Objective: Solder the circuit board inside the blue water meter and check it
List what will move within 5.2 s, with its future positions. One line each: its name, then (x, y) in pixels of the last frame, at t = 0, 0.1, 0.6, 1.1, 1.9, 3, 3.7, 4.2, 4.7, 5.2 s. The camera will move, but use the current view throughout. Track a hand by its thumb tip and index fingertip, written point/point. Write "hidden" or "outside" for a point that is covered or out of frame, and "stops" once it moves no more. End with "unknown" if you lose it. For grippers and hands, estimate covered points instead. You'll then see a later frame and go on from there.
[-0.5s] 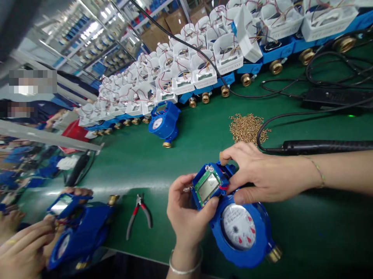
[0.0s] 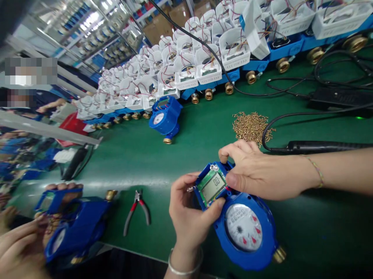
left hand: (222, 199)/(196, 180) (223, 199)/(198, 180) (223, 199)/(197, 181) (228, 199)/(209, 174) (229, 201)/(208, 178) (235, 200)/(214, 175) (231, 199)/(211, 176) (229, 200)/(207, 176) (229, 201)/(207, 178) (228, 198)/(205, 175)
right hand: (224, 181)/(232, 189) (228, 178)/(229, 185) (227, 186)/(227, 186) (217, 146)/(227, 173) (233, 174)/(233, 172) (237, 186)/(221, 164) (245, 180)/(228, 159) (244, 177)/(237, 180) (235, 176)/(229, 174) (233, 172)/(217, 160)

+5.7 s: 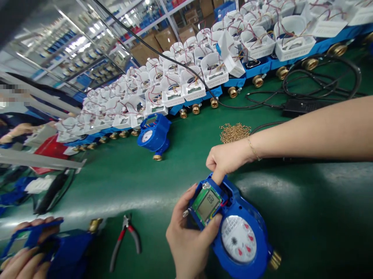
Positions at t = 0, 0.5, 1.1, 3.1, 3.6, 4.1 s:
blue water meter with exposed LCD board: (227, 225) (229, 224) (231, 225) (234, 238) (228, 226) (224, 217)
black electric screwdriver: (309, 160) (309, 160) hidden (192, 107) (167, 177) (172, 160)
black power adapter with cable: (306, 107) (306, 107) (306, 107) hidden hidden (266, 113)
left hand: (217, 212)/(194, 192) (219, 213)/(197, 190) (225, 211)/(204, 190) (240, 234)/(213, 198) (236, 232)/(214, 195) (217, 213)/(206, 189)
right hand: (210, 191)/(220, 175) (221, 189)/(224, 173) (230, 205)/(208, 181) (202, 135)/(202, 103) (172, 178)/(166, 169) (250, 120)/(245, 109)

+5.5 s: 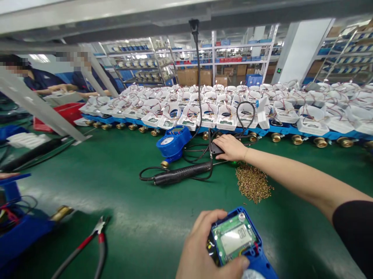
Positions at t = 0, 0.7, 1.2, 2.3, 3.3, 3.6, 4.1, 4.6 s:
blue water meter with exposed LCD board: (242, 254) (256, 275) outside outside outside outside (273, 271) (277, 269)
black power adapter with cable: (220, 147) (230, 151) stops
left hand: (236, 259)/(232, 219) (252, 259)/(238, 218) outside/(271, 229) outside/(273, 231) outside/(257, 224) outside/(260, 232) outside/(257, 240) outside/(253, 239)
right hand: (216, 156)/(214, 145) (271, 196)/(260, 195) outside/(290, 233) outside/(279, 254) outside outside unknown

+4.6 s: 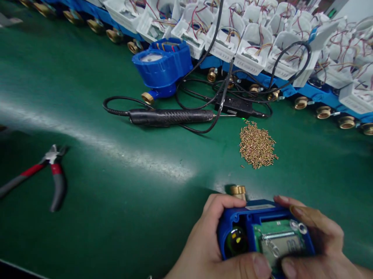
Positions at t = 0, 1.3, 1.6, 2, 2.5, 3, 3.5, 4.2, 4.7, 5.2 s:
blue water meter with exposed LCD board: (268, 244) outside outside outside outside outside (259, 255) (267, 267) (268, 263) (276, 278)
black electric screwdriver: (171, 116) (171, 116) (171, 116) (171, 116) (171, 116) (171, 116) (166, 122) hidden hidden outside
left hand: (268, 277)/(246, 210) (276, 239)/(248, 206) (277, 245)/(251, 211) (272, 238)/(248, 205) (282, 233)/(253, 202) (274, 270)/(242, 217) outside/(238, 220) (265, 251)/(241, 213) (266, 249)/(242, 213) (278, 270)/(252, 210)
right hand: (286, 269)/(295, 251) (312, 237)/(279, 199) (318, 259)/(279, 200) (316, 241)/(273, 192) (336, 245)/(277, 190) (260, 175)/(244, 171) (161, 126)/(166, 116) unknown

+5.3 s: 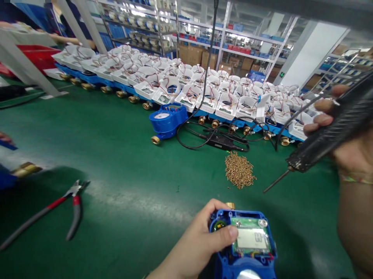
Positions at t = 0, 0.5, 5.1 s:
blue water meter with exposed LCD board: (246, 250) (247, 248) (251, 261)
black electric screwdriver: (335, 128) (289, 130) hidden
left hand: (240, 231)/(235, 210) (240, 231)/(229, 219) (245, 234)/(234, 217)
right hand: outside/(343, 91) (276, 136)/(272, 117) unknown

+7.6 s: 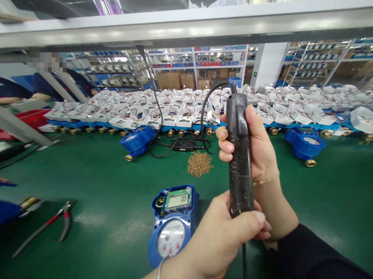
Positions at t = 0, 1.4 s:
left hand: (269, 221)/(262, 213) (270, 246)/(259, 231)
right hand: (252, 105)/(224, 118) (257, 112)/(224, 127)

